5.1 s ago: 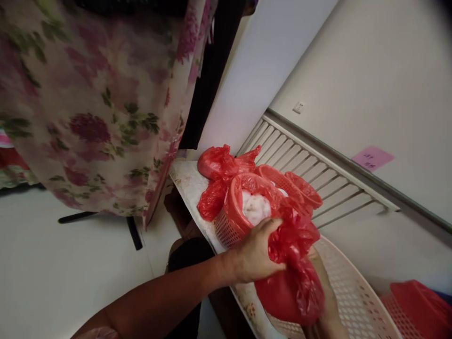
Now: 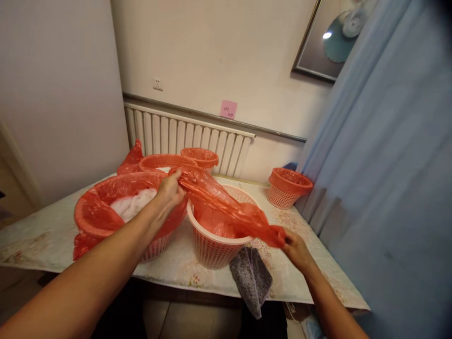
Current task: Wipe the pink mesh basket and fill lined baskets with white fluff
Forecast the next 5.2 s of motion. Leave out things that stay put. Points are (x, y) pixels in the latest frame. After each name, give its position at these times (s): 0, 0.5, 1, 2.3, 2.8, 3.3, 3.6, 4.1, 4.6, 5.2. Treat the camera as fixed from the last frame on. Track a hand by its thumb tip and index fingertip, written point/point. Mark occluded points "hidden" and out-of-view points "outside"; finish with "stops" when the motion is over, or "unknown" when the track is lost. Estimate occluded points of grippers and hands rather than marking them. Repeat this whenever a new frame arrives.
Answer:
red plastic bag of white fluff: (222, 209) (220, 212) (212, 219) (221, 207) (222, 216) (225, 216) stops
right hand: (274, 239)/(269, 236) (251, 208)/(249, 198) (241, 221)/(237, 219) (254, 193)/(246, 194) (247, 194)/(243, 193) (256, 215)/(253, 212) (258, 198)/(253, 191) (258, 225)/(262, 229) (255, 247)/(255, 254) (254, 233)/(252, 238)

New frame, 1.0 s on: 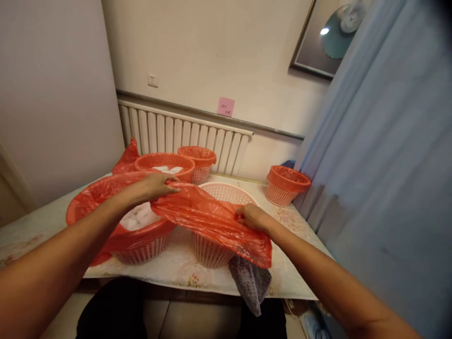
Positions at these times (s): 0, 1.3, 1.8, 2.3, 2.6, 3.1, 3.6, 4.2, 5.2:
red plastic bag of white fluff: (210, 218) (220, 206) (221, 215) (224, 215) (224, 211) (225, 211) (224, 214) (225, 213) (235, 202)
pink mesh basket: (218, 234) (218, 234) (218, 234) (218, 234) (218, 234) (218, 234) (218, 234) (218, 234) (236, 217)
right hand: (241, 219)/(236, 218) (253, 192)/(245, 193) (246, 192)/(242, 192) (256, 213)/(252, 211) (257, 196)/(252, 189) (258, 224)/(261, 227) (255, 246)/(255, 253) (254, 232)/(252, 237) (255, 216)/(255, 214)

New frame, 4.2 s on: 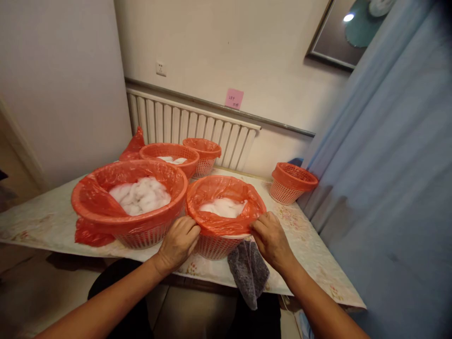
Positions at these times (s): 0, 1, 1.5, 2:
crumpled empty red plastic bag: hidden (86, 205) (86, 205) (121, 211)
red plastic bag of white fluff: (225, 206) (236, 196) (154, 153) (75, 111)
pink mesh basket: (222, 224) (237, 211) (166, 167) (105, 130)
left hand: (197, 232)/(198, 235) (163, 272)/(173, 269) (40, 213)/(32, 208) (120, 199)/(119, 196)
right hand: (253, 227)/(251, 232) (256, 211)/(255, 209) unknown

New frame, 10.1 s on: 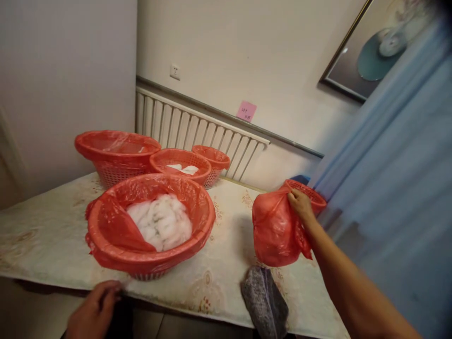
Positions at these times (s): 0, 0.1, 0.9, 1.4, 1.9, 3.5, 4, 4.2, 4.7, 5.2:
knotted red plastic bag: (278, 228) (266, 234) (247, 229) (247, 229) (247, 229) (249, 230) (233, 210) (224, 208) (226, 202) (226, 202)
pale pink mesh basket: (311, 202) (311, 202) (311, 202) (303, 200) (315, 220) (363, 257) (332, 256) (312, 244) (269, 252) (272, 261)
red plastic liner bag: (310, 195) (310, 195) (310, 195) (306, 193) (320, 211) (388, 254) (348, 249) (325, 239) (269, 244) (276, 252)
left hand: (124, 301)/(137, 296) (154, 304)/(163, 306) (214, 256)/(214, 252) (212, 259)/(213, 253) (217, 256)/(217, 253) (253, 232)/(254, 209) (229, 202)/(226, 199) (233, 198)/(227, 195) (226, 241)/(229, 238) (236, 256)/(234, 250)
right hand: (287, 194)/(287, 200) (269, 203)/(268, 208) (307, 214)/(307, 217) (308, 202)/(307, 200) (320, 223)/(320, 224) (423, 311)/(423, 315) (386, 300)/(383, 304) (359, 288)/(363, 301) (288, 285)/(281, 279) (290, 304)/(282, 282)

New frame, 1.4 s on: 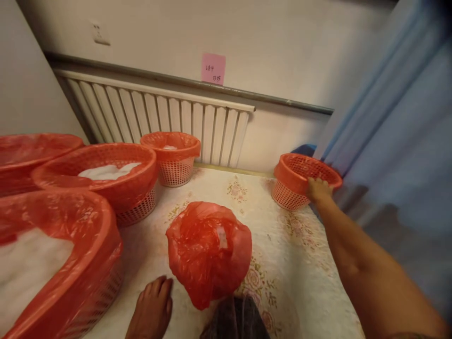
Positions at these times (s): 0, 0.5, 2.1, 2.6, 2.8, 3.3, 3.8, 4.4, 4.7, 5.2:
knotted red plastic bag: (209, 250) (209, 250) (204, 254) (186, 222) (163, 226) (134, 227) stops
pale pink mesh basket: (302, 184) (317, 223) outside outside outside outside outside stops
red plastic liner bag: (307, 172) (326, 206) hidden hidden outside outside outside outside outside outside
left hand: (166, 296)/(172, 282) (169, 293)/(173, 285) (217, 254)/(211, 219) (176, 212)/(175, 207) (175, 208)/(171, 203) outside/(125, 310) outside outside/(150, 327) (116, 335)/outside (132, 330)/(141, 330)
right hand: (311, 186)/(309, 182) (327, 225)/(327, 225) unknown

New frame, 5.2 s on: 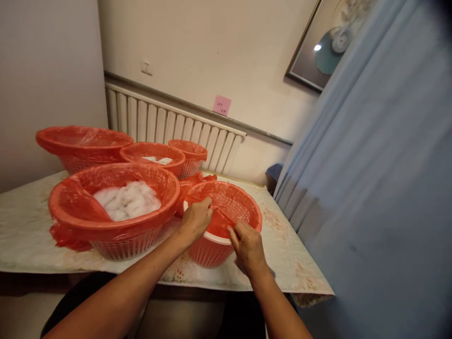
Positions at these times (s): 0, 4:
red plastic liner bag: (223, 209) (234, 192)
left hand: (211, 207)/(211, 211) (236, 219)/(224, 162)
right hand: (231, 229)/(234, 240) (226, 181)/(224, 174)

